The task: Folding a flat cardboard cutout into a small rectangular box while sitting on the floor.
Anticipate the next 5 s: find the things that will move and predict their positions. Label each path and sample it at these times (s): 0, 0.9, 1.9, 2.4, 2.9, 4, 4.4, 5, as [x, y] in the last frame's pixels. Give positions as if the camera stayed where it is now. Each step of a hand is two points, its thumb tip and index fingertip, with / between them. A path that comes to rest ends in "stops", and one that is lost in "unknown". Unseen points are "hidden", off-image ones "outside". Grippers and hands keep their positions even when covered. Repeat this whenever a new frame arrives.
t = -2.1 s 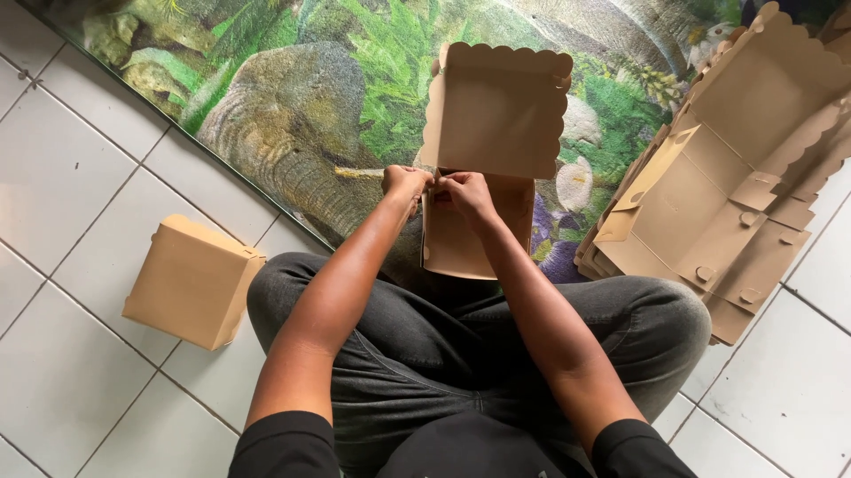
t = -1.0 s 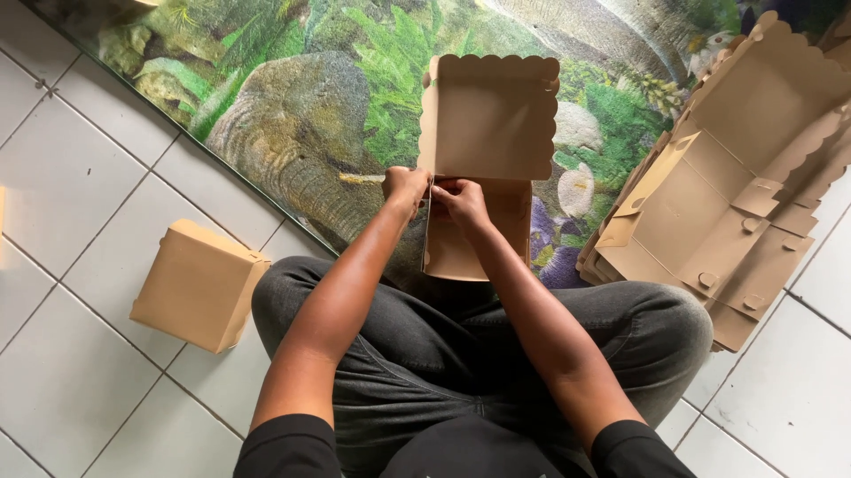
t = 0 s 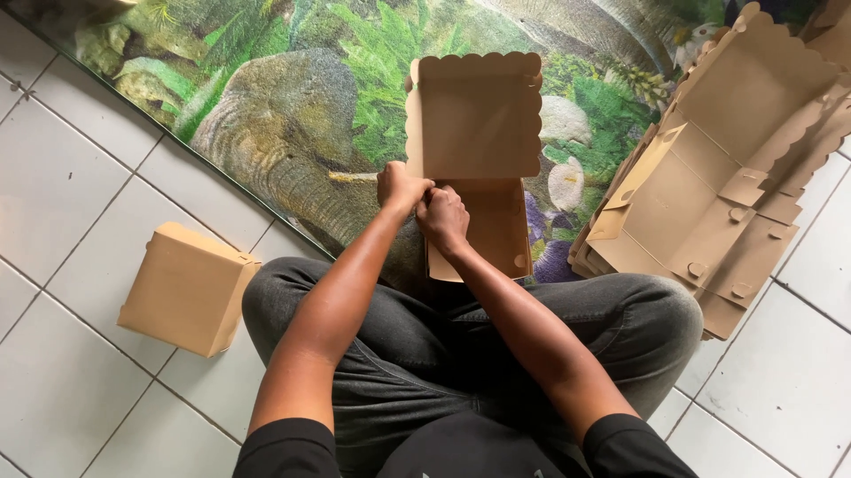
brown cardboard box with scalloped lid: [476, 167] [461, 166] [466, 184] [470, 187] stops
left hand: [424, 185]/[415, 181] [419, 157]/[407, 162] [436, 118]/[404, 81] [515, 80]/[531, 75] [540, 77]/[526, 80] [526, 105]/[523, 96] [524, 104]/[521, 97] [531, 104]/[528, 101]
right hand: [419, 201]/[425, 205] [493, 147]/[493, 142] [529, 118]/[535, 94] [532, 120]/[537, 96] [536, 101]/[540, 86] [528, 101]/[537, 90] stops

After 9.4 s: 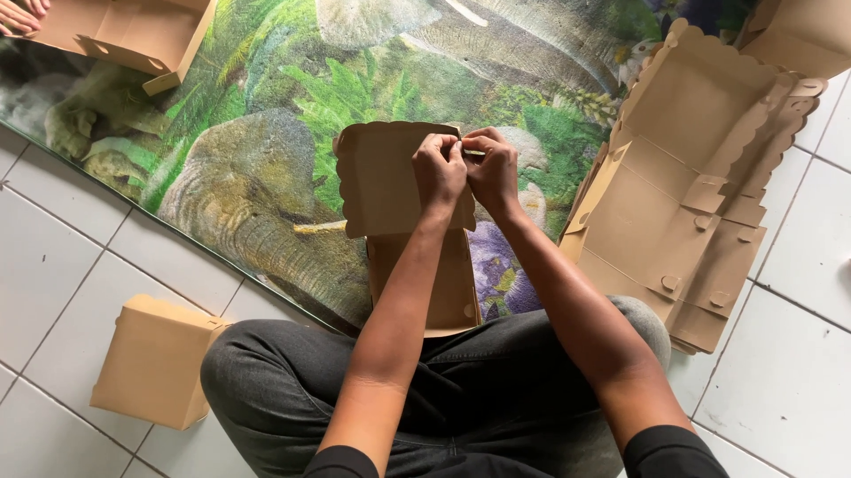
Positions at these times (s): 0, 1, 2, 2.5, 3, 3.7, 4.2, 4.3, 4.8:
right hand: [460, 152]/[458, 142] [474, 138]/[473, 140] [467, 154]/[462, 138] [466, 153]/[461, 132] [478, 149]/[463, 128] [463, 150]/[458, 136] [457, 157]/[458, 133] stops

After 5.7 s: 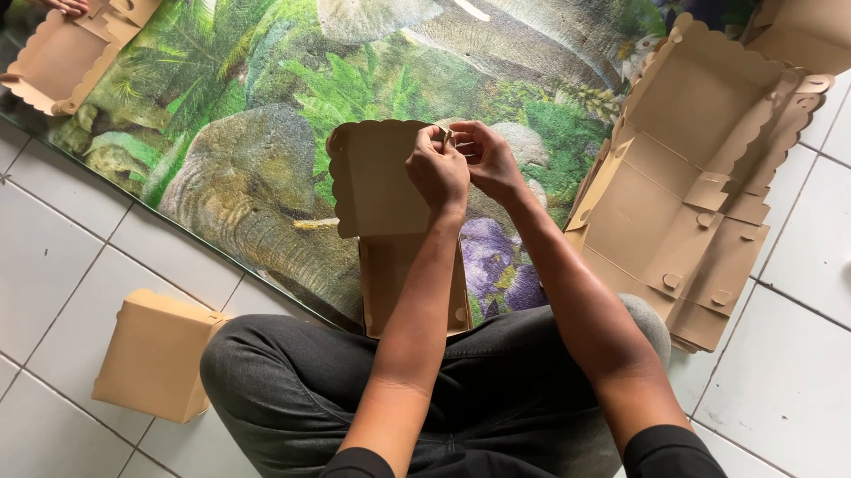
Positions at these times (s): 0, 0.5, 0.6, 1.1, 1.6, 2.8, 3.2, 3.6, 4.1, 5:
left hand: [449, 139]/[447, 137] [358, 132]/[349, 116] [349, 142]/[349, 125] [356, 153]/[352, 143] [364, 162]/[361, 143] [356, 151]/[340, 145] [361, 149]/[346, 144] [359, 147]/[342, 141] [357, 149]/[341, 143] [361, 145]/[353, 137]
right hand: [443, 165]/[450, 126] [474, 142]/[471, 127] [476, 142]/[470, 128] [473, 146]/[469, 128] [360, 143]/[373, 144] [364, 150]/[361, 152] [363, 150]/[360, 149] [358, 149]/[354, 150] [362, 150]/[359, 152] [356, 157]/[356, 158]

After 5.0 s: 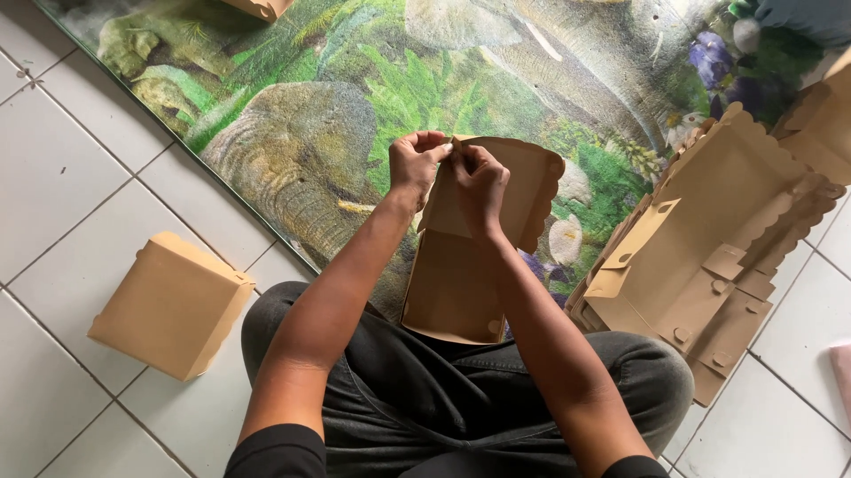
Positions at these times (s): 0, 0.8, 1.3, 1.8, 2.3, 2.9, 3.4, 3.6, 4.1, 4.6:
left hand: [452, 144]/[446, 134] [448, 145]/[440, 135] [450, 149]/[439, 134] [453, 152]/[446, 138] [443, 146]/[446, 139] [452, 151]/[455, 144] [455, 153]/[462, 144] [450, 158]/[459, 147] [446, 154]/[445, 157] [449, 153]/[448, 157]

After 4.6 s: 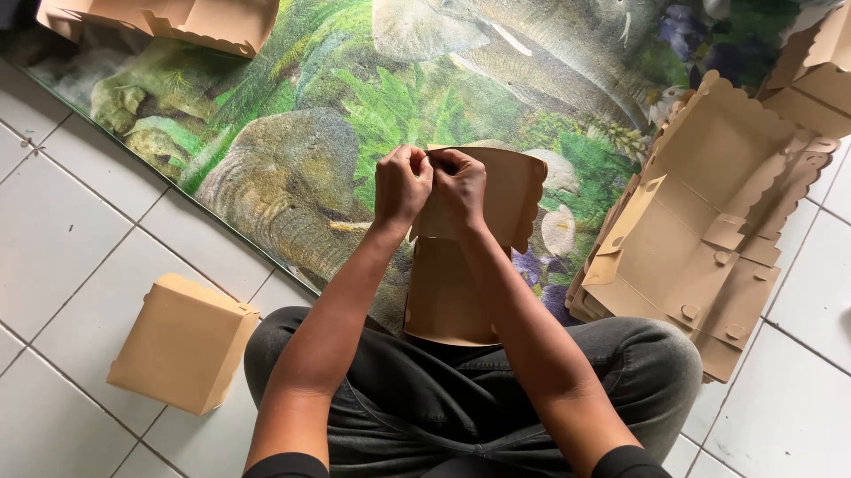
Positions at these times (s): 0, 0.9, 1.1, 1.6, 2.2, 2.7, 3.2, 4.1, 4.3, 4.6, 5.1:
brown cardboard box with scalloped lid: [464, 243] [461, 241] [463, 239] [466, 242] [467, 243] [465, 242] [464, 236] [443, 198] [441, 198] [447, 203] [446, 202]
left hand: [422, 161]/[421, 166] [419, 163]/[423, 157] [418, 159]/[420, 147] [420, 165]/[425, 160] [427, 169]/[428, 154] [416, 160]/[415, 172] [414, 157]/[413, 168] [397, 231]/[394, 189] [405, 224]/[383, 203] [411, 229]/[395, 211] [408, 225]/[389, 211]
right hand: [426, 162]/[424, 153] [467, 151]/[463, 145] [451, 151]/[441, 132] [429, 151]/[436, 152] [430, 155]/[432, 151] [505, 121]/[501, 98] [524, 161]/[531, 167] [496, 218]/[494, 202] [488, 249]/[488, 225] [478, 230]/[495, 216] [480, 234]/[490, 220]

